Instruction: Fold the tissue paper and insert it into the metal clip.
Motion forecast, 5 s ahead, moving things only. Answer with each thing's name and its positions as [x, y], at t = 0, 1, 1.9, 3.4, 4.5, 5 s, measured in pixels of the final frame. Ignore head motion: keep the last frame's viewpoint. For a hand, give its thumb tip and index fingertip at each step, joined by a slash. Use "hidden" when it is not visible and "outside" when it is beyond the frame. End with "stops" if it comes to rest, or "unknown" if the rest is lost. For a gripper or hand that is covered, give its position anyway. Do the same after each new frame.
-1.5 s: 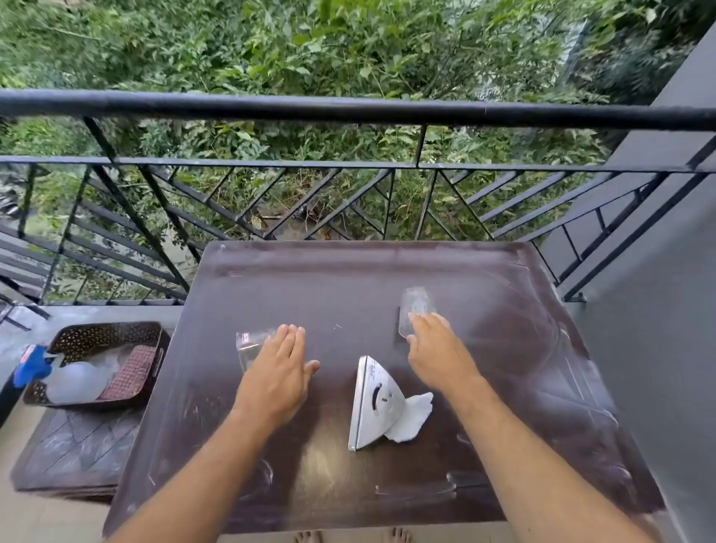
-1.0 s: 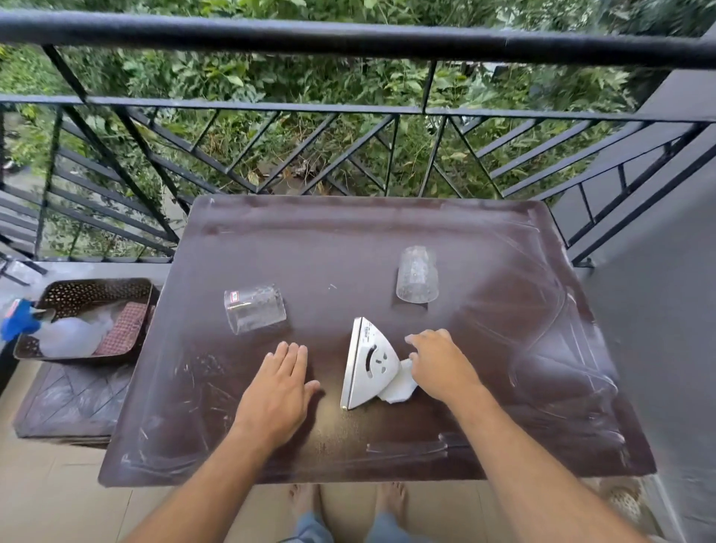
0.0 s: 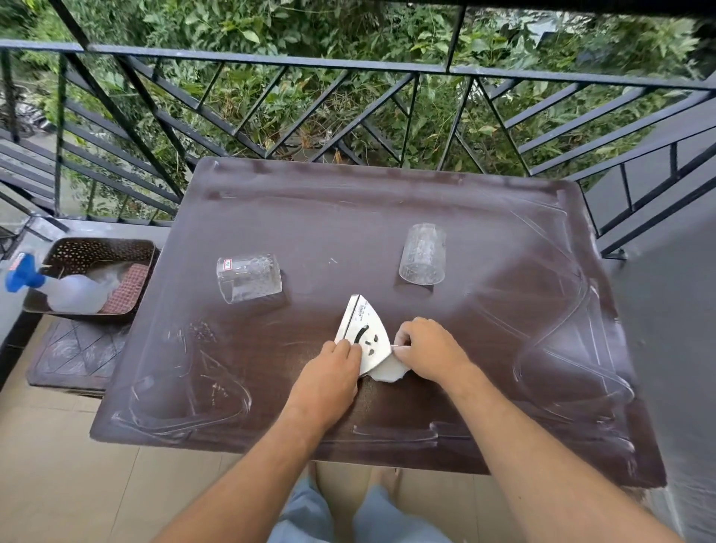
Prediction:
metal napkin holder clip: [362, 335] [327, 343] [336, 335] [341, 332] [317, 327] [238, 327]
white tissue paper: [389, 368] [338, 330] [341, 319] [345, 327] [315, 322] [233, 323]
left hand: [352, 373]/[354, 357] [294, 352]/[315, 335] [323, 333]/[326, 325] [324, 348]/[325, 328] [282, 348]/[287, 324] [173, 340]/[187, 315]
right hand: [401, 349]/[400, 353] [350, 341]/[351, 331] [349, 323]/[341, 322] [372, 323]/[355, 321] [339, 333]/[326, 320] [230, 339]/[229, 324]

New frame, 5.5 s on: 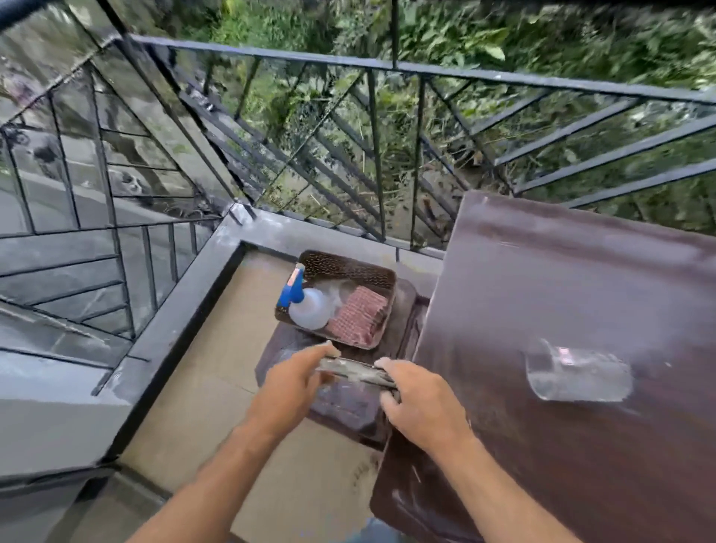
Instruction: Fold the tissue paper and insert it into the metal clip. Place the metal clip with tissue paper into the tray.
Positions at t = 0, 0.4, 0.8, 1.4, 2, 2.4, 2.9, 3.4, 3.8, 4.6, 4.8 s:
metal napkin holder clip: [356, 373] [319, 359] [319, 358] [319, 353] stops
white tissue paper: [356, 368] [320, 357] [320, 356] [320, 351] stops
clear glass with sticker: [578, 373] [578, 373] [578, 373] [578, 373] [578, 373] [578, 373] [587, 372] [641, 351] [652, 358] [664, 365] [662, 365]
left hand: [318, 380]/[337, 357] [283, 360]/[304, 344] [292, 354]/[304, 339] [302, 362]/[292, 334] [383, 363]/[369, 323] [556, 362]/[546, 311] [604, 418]/[586, 330] [679, 389]/[639, 324] [697, 398]/[652, 335] [707, 412]/[669, 342] [706, 410]/[663, 340]
right hand: [386, 394]/[377, 360] [337, 374]/[339, 354] [332, 363]/[338, 353] [341, 363]/[344, 356] [451, 353]/[456, 343] [606, 357]/[605, 341] outside outside outside outside outside

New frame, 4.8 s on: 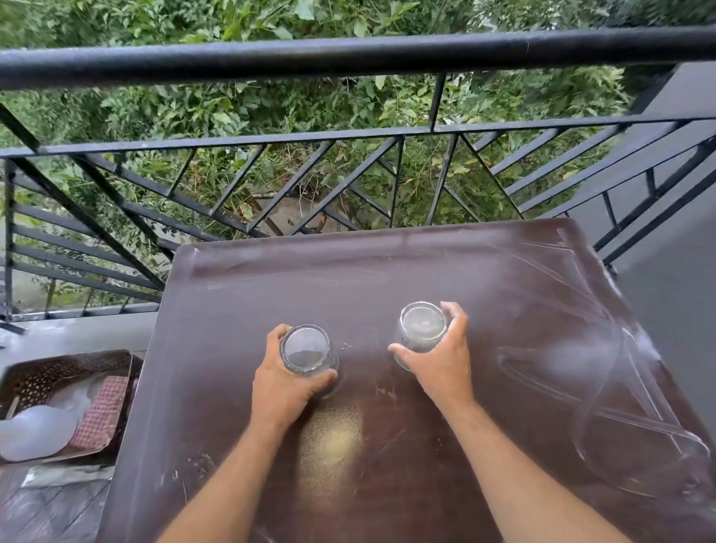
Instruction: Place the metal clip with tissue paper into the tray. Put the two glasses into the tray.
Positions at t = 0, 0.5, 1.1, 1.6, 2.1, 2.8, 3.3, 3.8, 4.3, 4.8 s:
clear glass with sticker: [309, 354] [307, 354] [300, 355] [105, 381] outside outside outside outside stops
clear textured glass: [422, 330] [421, 344] [404, 353] [249, 354] [41, 396] [68, 487] [67, 521] [65, 509] stops
red checkered cloth: [101, 413] [101, 413] [101, 413] [101, 413] [101, 413] [101, 413] [101, 413] [101, 413] [83, 417] [140, 390]
left hand: [337, 378]/[299, 334] [337, 377]/[299, 330] [329, 381]/[299, 335] [140, 408]/[102, 358] outside outside outside outside/[1, 492] outside [12, 422]/[5, 404]
right hand: [389, 349]/[438, 306] [389, 366]/[435, 319] [371, 371]/[414, 331] [210, 377]/[257, 331] outside/[43, 369] [27, 518]/[81, 459] outside/[78, 491] outside/[70, 479] [68, 406]/[66, 396] [104, 407]/[105, 382]

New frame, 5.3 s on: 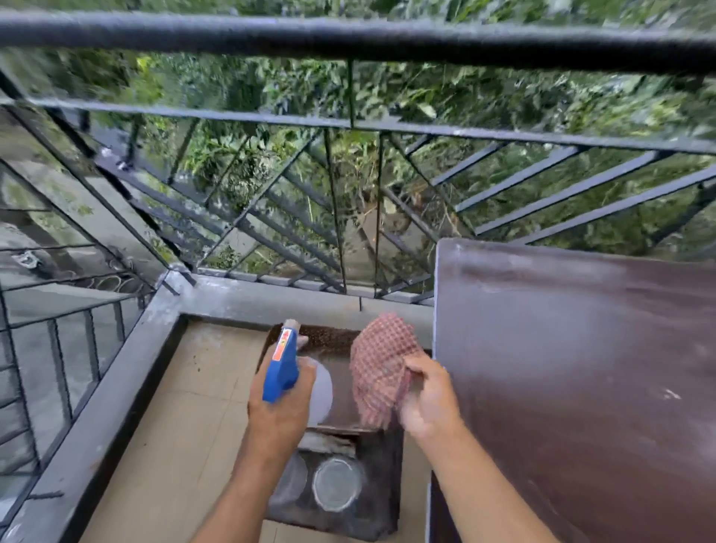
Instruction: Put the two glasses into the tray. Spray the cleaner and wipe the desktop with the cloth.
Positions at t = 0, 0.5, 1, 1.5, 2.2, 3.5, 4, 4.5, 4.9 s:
spray bottle with blue nozzle: [295, 378] [520, 428] [677, 459] outside outside outside outside outside outside
red checkered cloth: [383, 367] [578, 404] [706, 444] outside outside outside outside outside outside
left hand: [307, 364]/[300, 344] [543, 410]/[552, 392] [689, 441]/outside outside outside outside outside outside outside
right hand: [399, 364]/[393, 348] [660, 395]/[602, 376] outside outside outside outside outside outside outside

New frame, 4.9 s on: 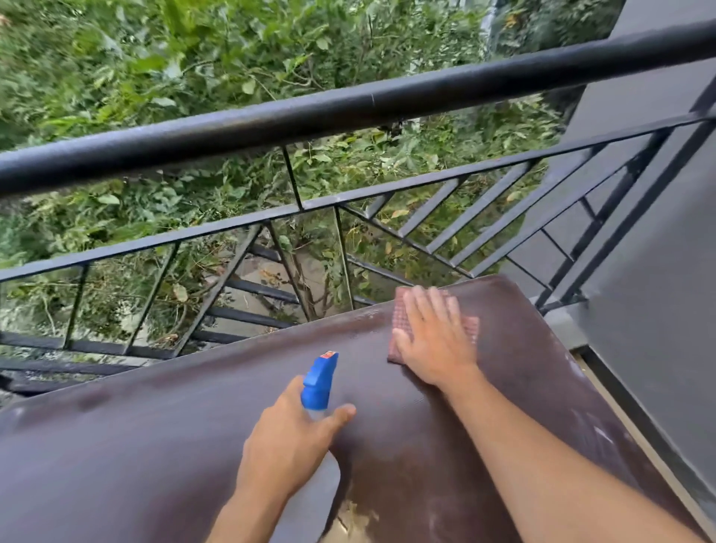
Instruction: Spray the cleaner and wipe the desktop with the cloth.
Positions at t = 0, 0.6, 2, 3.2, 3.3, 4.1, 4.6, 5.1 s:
spray bottle with blue nozzle: [313, 451] [194, 517] outside outside outside outside outside outside
red checkered cloth: [431, 327] [421, 387] [160, 468] [100, 505] [84, 483] outside [46, 490] [133, 503]
left hand: [349, 403]/[320, 403] [222, 451]/[216, 459] [41, 530]/outside outside outside outside outside outside
right hand: [400, 330]/[413, 292] [391, 398]/[405, 356] [109, 507]/[121, 440] outside/[71, 467] [34, 519]/[58, 446] outside outside/[10, 468] outside/[108, 469]

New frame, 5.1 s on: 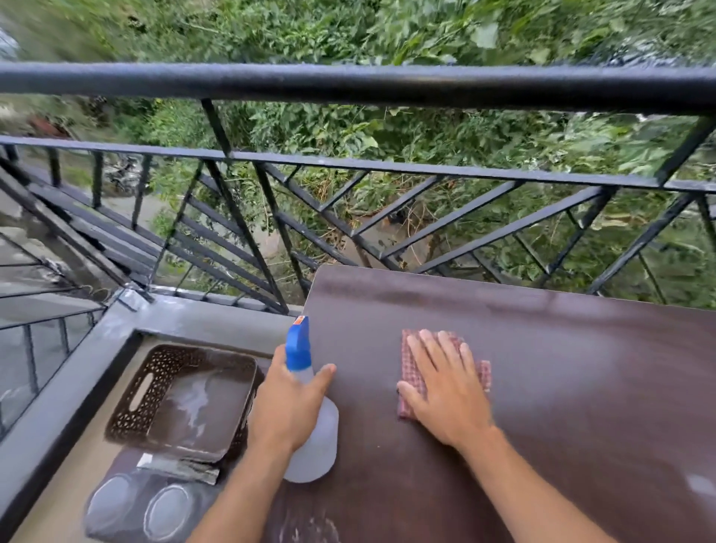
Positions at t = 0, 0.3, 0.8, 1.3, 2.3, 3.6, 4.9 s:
spray bottle with blue nozzle: [307, 406] [314, 435] [300, 542] outside outside outside outside
red checkered cloth: [441, 375] [429, 383] [357, 389] [360, 403] [326, 419] outside outside
left hand: [331, 366]/[305, 354] [341, 380]/[320, 390] [323, 465]/[304, 470] outside outside outside outside
right hand: [404, 386]/[416, 341] [391, 397]/[400, 349] [324, 410]/[323, 361] [328, 423]/[325, 376] [294, 437]/[291, 391] outside outside

